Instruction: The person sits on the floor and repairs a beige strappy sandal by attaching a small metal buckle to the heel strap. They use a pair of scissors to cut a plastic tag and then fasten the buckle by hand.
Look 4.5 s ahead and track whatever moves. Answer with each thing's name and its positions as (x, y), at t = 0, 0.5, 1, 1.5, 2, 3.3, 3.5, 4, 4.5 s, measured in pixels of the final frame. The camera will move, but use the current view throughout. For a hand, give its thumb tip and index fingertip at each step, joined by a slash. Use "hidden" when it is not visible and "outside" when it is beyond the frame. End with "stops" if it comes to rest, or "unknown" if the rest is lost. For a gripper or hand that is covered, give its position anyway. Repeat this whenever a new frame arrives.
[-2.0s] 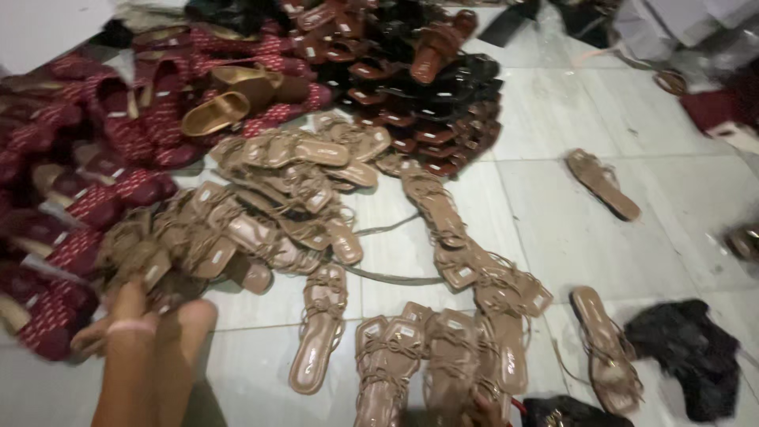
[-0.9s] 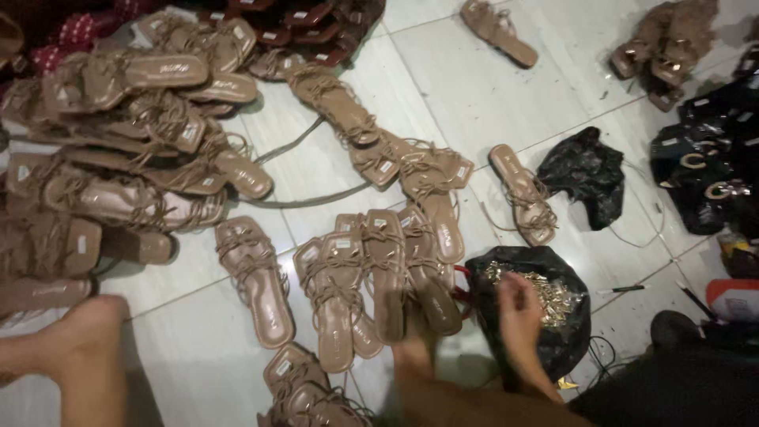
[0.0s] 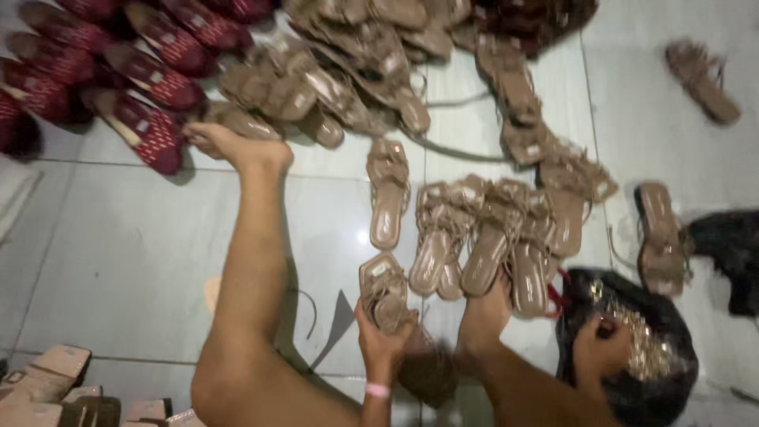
beige strappy sandal with bows: (388, 299) (292, 340) outside outside outside hidden hidden outside outside
beige strappy sandal with bows: (413, 346) (347, 377) outside outside outside outside outside stops
red-handled scissors: (556, 288) (556, 288) (556, 288) (556, 288) (556, 288) (527, 325) (524, 338) (531, 363) (543, 384)
dark gray triangular scrap: (340, 320) (340, 320) (340, 320) (340, 320) hidden hidden hidden (240, 265) (478, 408)
left hand: (418, 305)/(363, 275) (320, 342)/(293, 308) outside/(263, 389) (337, 412)/(279, 367) (312, 343)/(290, 321) (248, 167)/(231, 175) (255, 167)/(240, 177) (249, 266)/(267, 261) outside
right hand: (604, 284)/(616, 294) (624, 293)/(629, 288) (609, 345)/(612, 336) (591, 375)/(588, 362) (513, 369)/(514, 358) (498, 362)/(548, 330) (486, 386)/(537, 345) (497, 377)/(505, 361) (553, 426)/(511, 370)

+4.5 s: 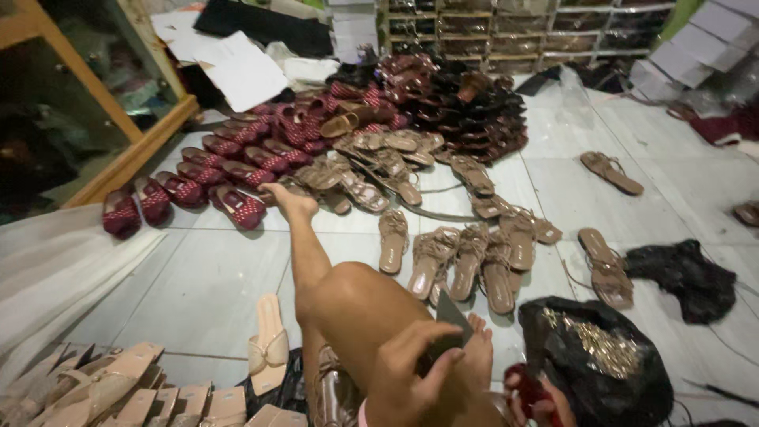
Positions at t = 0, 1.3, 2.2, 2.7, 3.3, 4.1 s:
red-handled scissors: (529, 380) (497, 420) (496, 424) (487, 418) stops
dark gray triangular scrap: (447, 326) (458, 356) (458, 360) (453, 367) (459, 375) (464, 387)
left hand: (456, 351)/(450, 330) (461, 379)/(467, 357) (458, 383)/(465, 363) (448, 365)/(449, 357) (450, 374)/(453, 366) (455, 385)/(459, 378)
right hand: (517, 367)/(492, 352) outside/(478, 418) outside/(480, 407) outside/(470, 388) outside/(469, 387) outside/(465, 395)

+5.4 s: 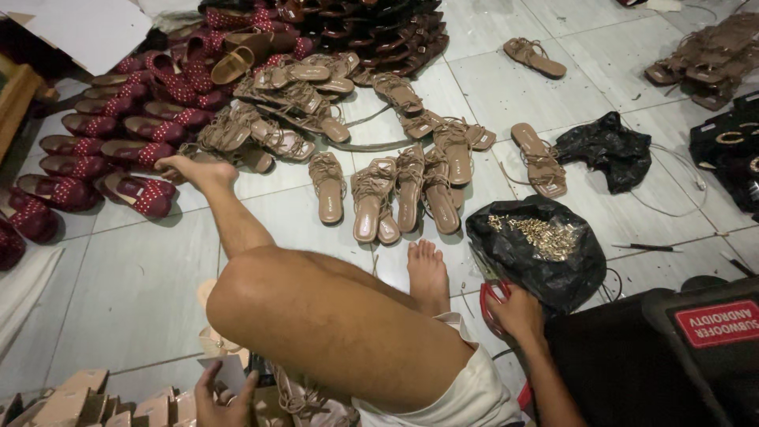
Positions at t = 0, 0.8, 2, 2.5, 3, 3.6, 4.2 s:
red-handled scissors: (490, 285) (502, 293) (502, 293) (502, 293) (492, 295) (484, 321) (450, 362)
dark gray triangular scrap: (232, 375) (246, 375) (254, 366) stops
left hand: (256, 359)/(207, 346) (265, 351)/(220, 336) (445, 386)/(432, 360) (422, 374)/(419, 363) (414, 361)/(415, 346) (398, 352)/(408, 339) (400, 372)/(406, 358)
right hand: (476, 284)/(494, 280) (443, 292)/(454, 291) (465, 343)/(469, 340) (462, 299)/(467, 281) (473, 290)/(487, 264) (472, 321)/(452, 326) (445, 389)/(431, 366)

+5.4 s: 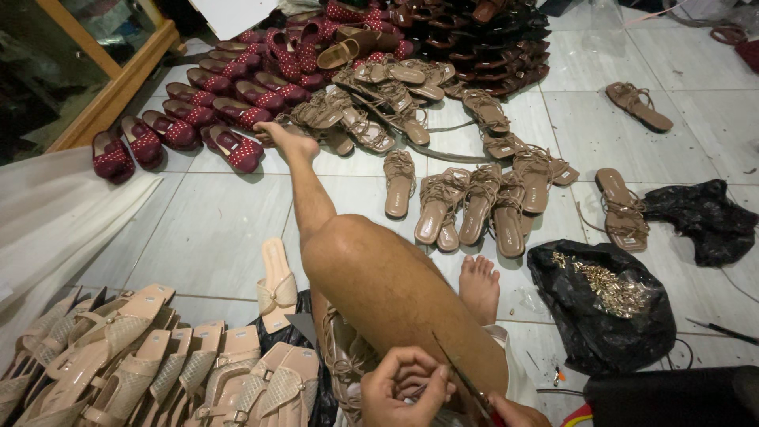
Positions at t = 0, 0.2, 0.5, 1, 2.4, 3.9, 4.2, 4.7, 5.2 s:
beige strappy sandal with bows: (344, 353) (344, 353) (344, 353) (344, 353) (344, 353) (344, 351) (337, 337) (311, 319) (392, 336)
beige strappy sandal with bows: (352, 387) (352, 387) (352, 387) (352, 387) (352, 387) (358, 385) (354, 379) (348, 369) (394, 374)
red-handled scissors: (474, 394) (474, 397) (472, 400) (473, 417) (562, 297) (566, 293) stops
left hand: (440, 371)/(432, 359) (439, 373)/(430, 369) (437, 375)/(428, 370) (433, 385)/(425, 379) outside (342, 324)/(318, 300) (351, 322)/(331, 284) (319, 367)/(282, 326) (367, 377)/(353, 333)
right hand: (475, 403)/(463, 386) (474, 414)/(463, 396) (472, 414)/(457, 392) outside/(463, 411) (544, 276)/(555, 291) (536, 321)/(548, 326) (536, 318)/(545, 321) (524, 315)/(529, 315) (529, 312)/(523, 308)

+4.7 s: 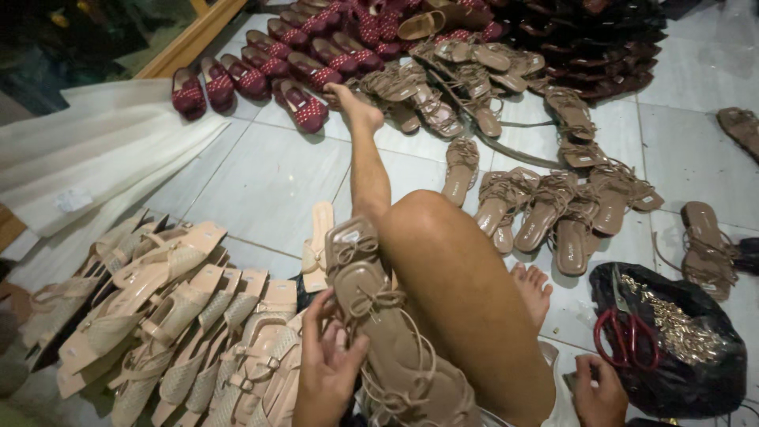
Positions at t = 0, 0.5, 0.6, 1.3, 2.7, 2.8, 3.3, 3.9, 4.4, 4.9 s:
beige strappy sandal with bows: (374, 297) (448, 331) (507, 359) (520, 363) (564, 362) (595, 370) (504, 392) (534, 380) (518, 383) (517, 383)
beige strappy sandal with bows: (400, 353) (438, 368) (489, 385) (493, 389) (369, 335) (385, 318) (396, 314) stops
left hand: (361, 341)/(331, 292) (402, 361)/(396, 315) (446, 372)/(456, 340) (466, 396)/(449, 335) (359, 317)/(359, 297) (371, 309)/(368, 290) (415, 346)/(414, 326) (473, 358)/(467, 328) (452, 351)/(451, 342) (450, 352)/(452, 347)
right hand: (575, 337)/(580, 338) (585, 336)/(578, 331) (572, 349)/(564, 344) (564, 364)/(560, 364) (623, 351)/(606, 337) (657, 365)/(640, 347) (525, 387)/(525, 383) (570, 305)/(569, 302) (616, 293)/(618, 292) (643, 272)/(655, 269)

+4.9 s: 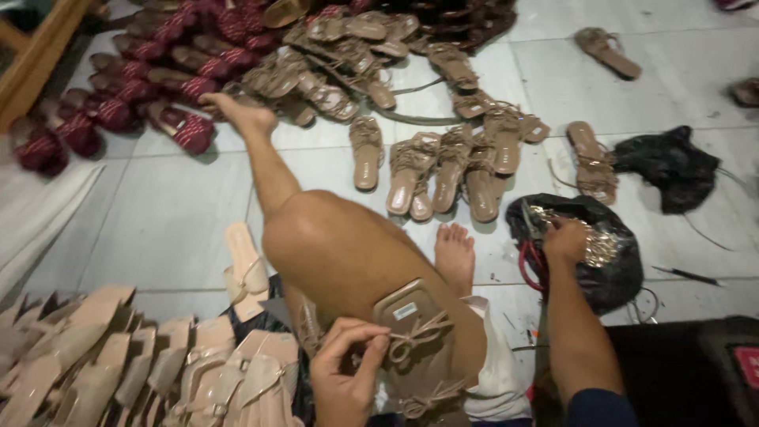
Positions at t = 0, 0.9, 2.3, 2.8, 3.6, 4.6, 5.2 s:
beige strappy sandal with bows: (421, 362) (427, 340) (422, 342) (419, 341) stops
small gold metal buckle: (555, 223) (453, 355) (409, 329) (406, 325) (399, 331) (404, 333) (407, 335)
left hand: (383, 339)/(383, 334) (451, 389)/(439, 373) (398, 337)/(386, 319) (405, 331)/(394, 327) (393, 336)/(386, 335) (391, 335)/(396, 326) (399, 342)/(398, 331)
right hand: (541, 201)/(550, 196) (460, 367)/(460, 352) (422, 325)/(422, 313) (414, 330)/(415, 319) (407, 334)/(408, 326) (415, 345)/(412, 333) (415, 341)/(416, 333)

